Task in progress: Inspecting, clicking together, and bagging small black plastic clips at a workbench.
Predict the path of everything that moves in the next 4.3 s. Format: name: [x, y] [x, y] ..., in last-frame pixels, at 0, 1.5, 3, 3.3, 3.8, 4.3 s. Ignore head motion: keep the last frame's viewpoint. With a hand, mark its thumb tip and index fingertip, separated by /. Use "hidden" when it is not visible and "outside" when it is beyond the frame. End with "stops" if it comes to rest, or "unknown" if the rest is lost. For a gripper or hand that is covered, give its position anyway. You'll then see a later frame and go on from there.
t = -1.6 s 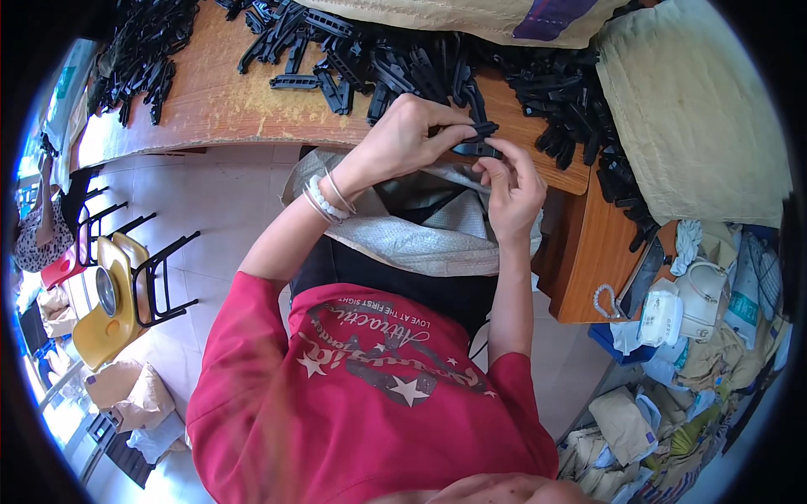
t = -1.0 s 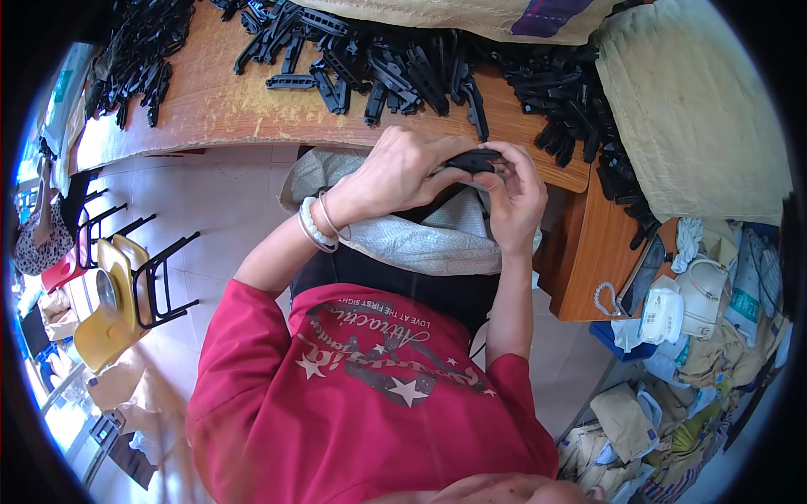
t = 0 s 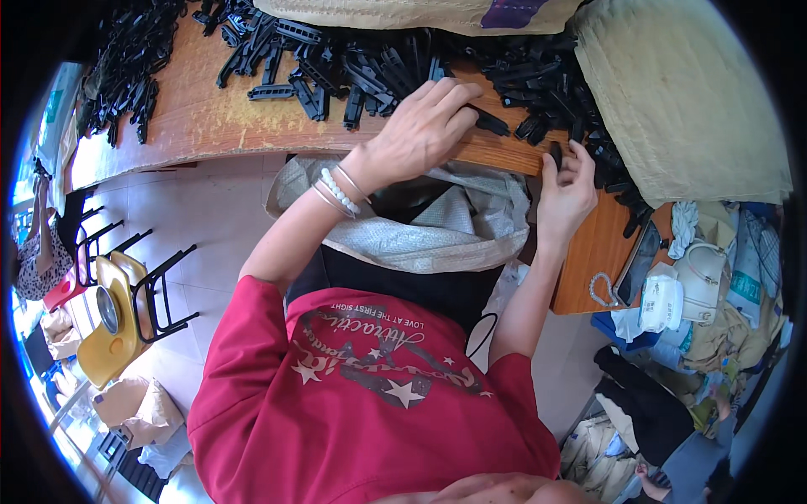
long black plastic clip: hidden [359, 104] [449, 171] [447, 170] [437, 178] hidden
small black clip lever: hidden hidden [441, 188] [456, 183] [446, 185] hidden
long black plastic clip: hidden hidden [367, 98] [367, 98] [367, 98] [384, 99]
left hand: [458, 127]/[473, 111] [355, 89]/[358, 78] [437, 158]/[446, 161] [448, 194]/[452, 171] [437, 201]/[440, 169] [371, 103]/[380, 84]
right hand: [548, 156]/[566, 146] [519, 141]/[525, 131] [456, 196]/[458, 180] [465, 192]/[472, 177] [463, 183]/[465, 155] [503, 128]/[507, 118]

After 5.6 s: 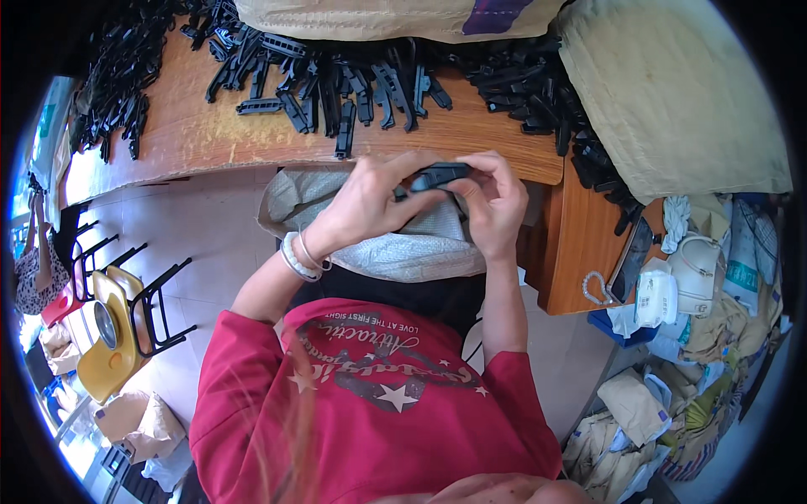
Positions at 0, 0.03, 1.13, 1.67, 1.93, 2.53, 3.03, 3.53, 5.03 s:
long black plastic clip: hidden hidden [444, 130] [453, 155] [437, 175] hidden hidden hidden hidden
small black clip lever: hidden hidden [450, 154] [448, 170] [445, 179] hidden hidden hidden hidden
long black plastic clip: hidden hidden hidden hidden hidden [407, 94] [431, 124] [437, 134] hidden
small black clip lever: hidden hidden hidden hidden hidden hidden [519, 129] [484, 142] hidden
left hand: [439, 193]/[446, 156] [442, 194]/[448, 155] [442, 145]/[444, 133] [440, 183]/[445, 147] [440, 198]/[442, 166] [412, 129]/[410, 116] [410, 146]/[403, 132] [449, 139]/[424, 143] [419, 95]/[406, 99]
right hand: [449, 180]/[458, 159] [450, 180]/[459, 162] [460, 162]/[465, 142] [459, 174]/[472, 136] [461, 179]/[466, 158] [506, 139]/[521, 129] [517, 138]/[527, 125] [480, 157]/[488, 143] [492, 136]/[500, 126]

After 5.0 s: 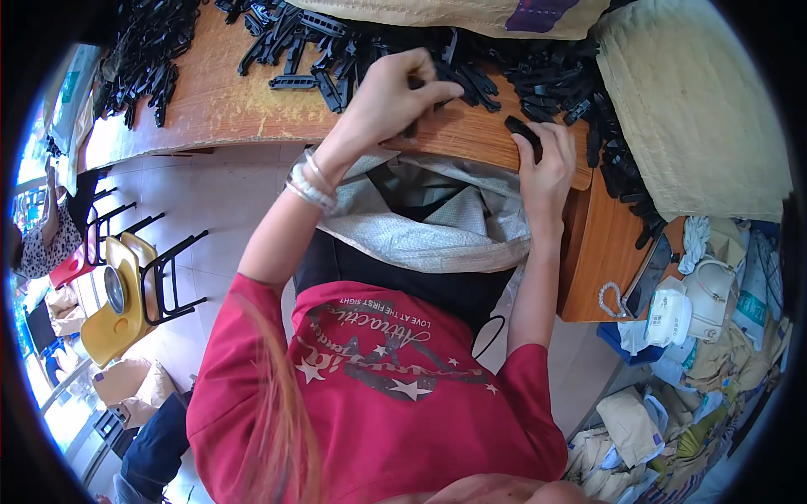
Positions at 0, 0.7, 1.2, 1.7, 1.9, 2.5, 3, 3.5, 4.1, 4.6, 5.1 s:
long black plastic clip: [414, 107] [448, 88] [488, 132] [482, 156] [473, 174] hidden hidden hidden hidden hidden hidden
small black clip lever: [523, 132] [500, 140] [491, 153] [487, 166] [482, 180] hidden hidden hidden hidden hidden hidden
long black plastic clip: hidden hidden [439, 101] [439, 101] [439, 101] [461, 104] [497, 139] [494, 158] hidden hidden hidden
small black clip lever: [537, 113] [537, 113] [537, 113] [537, 113] [537, 113] [537, 134] [498, 157] [503, 162] hidden hidden hidden
long black plastic clip: hidden hidden hidden hidden hidden hidden [482, 91] [482, 91] [474, 98] [471, 132] [489, 130]
small black clip lever: hidden hidden hidden hidden hidden hidden [540, 107] [540, 107] [523, 124] [532, 119] [503, 149]
left hand: [454, 86]/[440, 89] [456, 93]/[460, 69] [477, 145]/[481, 139] [477, 179]/[484, 152] [469, 198]/[472, 169] [464, 113]/[450, 95] [498, 170]/[502, 138] [497, 174]/[508, 143] [484, 89]/[455, 91] [476, 126]/[468, 125] [488, 142]/[487, 148]
right hand: [521, 134]/[530, 125] [507, 147]/[509, 127] [494, 164]/[506, 146] [489, 175]/[510, 141] [489, 187]/[492, 165] [534, 140]/[539, 126] [504, 169]/[515, 155] [508, 168]/[519, 145] [523, 149]/[533, 121] [521, 118]/[538, 120] [511, 157]/[513, 136]

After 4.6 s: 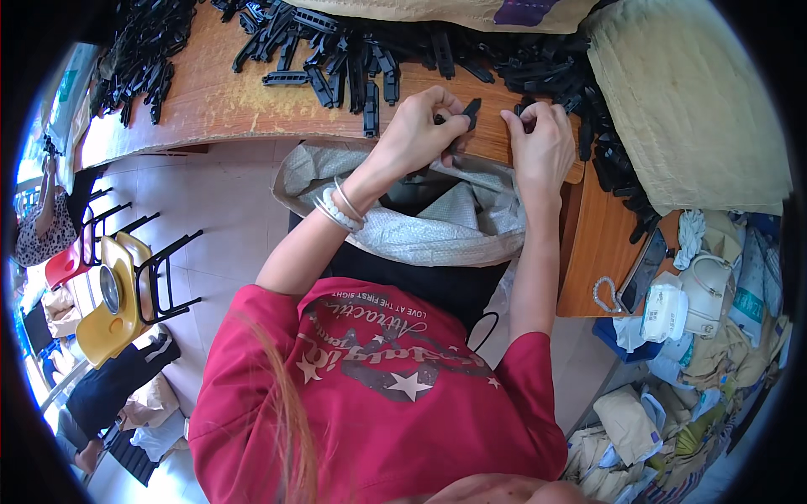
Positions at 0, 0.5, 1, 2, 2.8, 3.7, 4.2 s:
long black plastic clip: [462, 126] [480, 123] [487, 133] hidden hidden hidden hidden
small black clip lever: [523, 113] [493, 142] [496, 148] hidden hidden hidden hidden
long black plastic clip: hidden [477, 67] [477, 67] [477, 67] [509, 130] hidden hidden
small black clip lever: hidden [540, 109] [540, 109] [541, 111] [509, 150] hidden hidden
left hand: [467, 120]/[459, 119] [479, 135]/[478, 142] [489, 166]/[488, 132] [477, 128]/[473, 122] [503, 111]/[509, 117] [495, 94]/[491, 96] [510, 110]/[519, 92]
right hand: [513, 113]/[530, 115] [502, 150]/[504, 130] [505, 152]/[515, 131] [543, 120]/[551, 107] [521, 162]/[526, 139] [535, 108]/[542, 91] [551, 126]/[560, 118]

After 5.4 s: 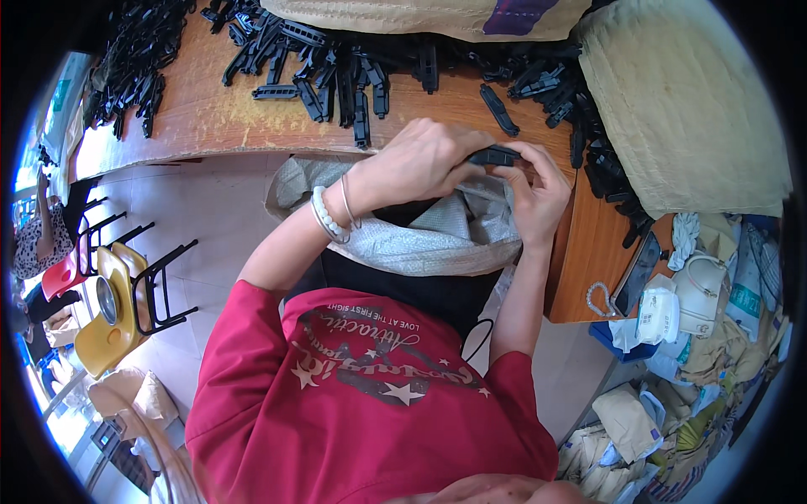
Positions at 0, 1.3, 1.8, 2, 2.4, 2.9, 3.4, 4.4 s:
long black plastic clip: [499, 110] [487, 144] [488, 154] [489, 154] hidden hidden hidden hidden
long black plastic clip: hidden hidden hidden hidden hidden [515, 77] [503, 122] hidden
small black clip lever: hidden [532, 124] [532, 124] [532, 124] [534, 123] [537, 127] [512, 142] hidden
left hand: [479, 173]/[489, 144] [489, 129]/[488, 140] [479, 175]/[491, 152] [481, 175]/[492, 148] [508, 79]/[491, 101] [510, 99]/[502, 89] [496, 130]/[494, 122] [438, 217]/[430, 197]
right hand: [496, 166]/[506, 141] [500, 171]/[496, 154] [491, 175]/[505, 142] [494, 171]/[506, 145] [532, 130]/[543, 119] [541, 137]/[547, 121] [516, 147]/[517, 131] [531, 144]/[536, 131]

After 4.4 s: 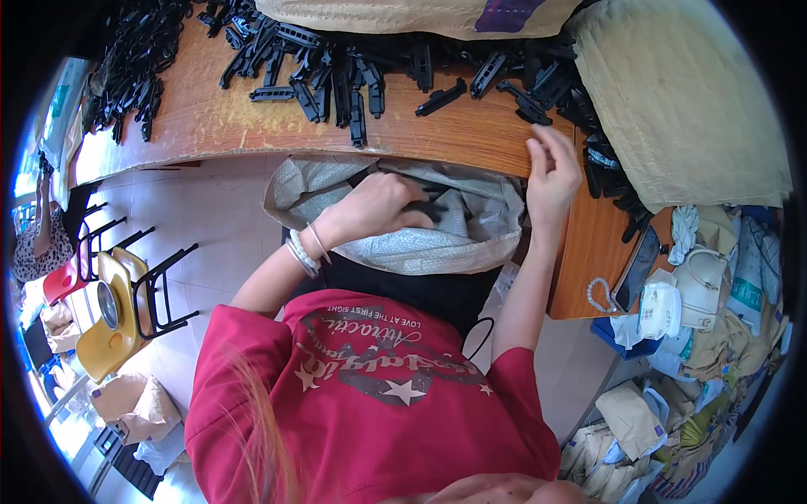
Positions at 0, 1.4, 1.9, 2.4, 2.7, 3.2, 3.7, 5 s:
long black plastic clip: [441, 97] [485, 153] [477, 129] hidden hidden hidden hidden hidden
long black plastic clip: [522, 101] [522, 101] [522, 101] [517, 108] [513, 119] [487, 112] [459, 126] [482, 138]
small black clip lever: hidden hidden hidden hidden hidden [536, 113] [508, 100] [491, 150]
left hand: [435, 215]/[427, 196] [482, 171]/[487, 146] [510, 103]/[496, 120] [504, 113]/[511, 94] [488, 124]/[494, 117] [484, 119]/[481, 111] [467, 110]/[465, 135] [484, 166]/[489, 135]
right hand: [527, 142]/[531, 128] [497, 157]/[511, 137] [563, 130]/[567, 115] [553, 123]/[555, 99] [557, 116]/[566, 95] [552, 125]/[551, 103] [513, 108]/[521, 104] [512, 161]/[519, 138]

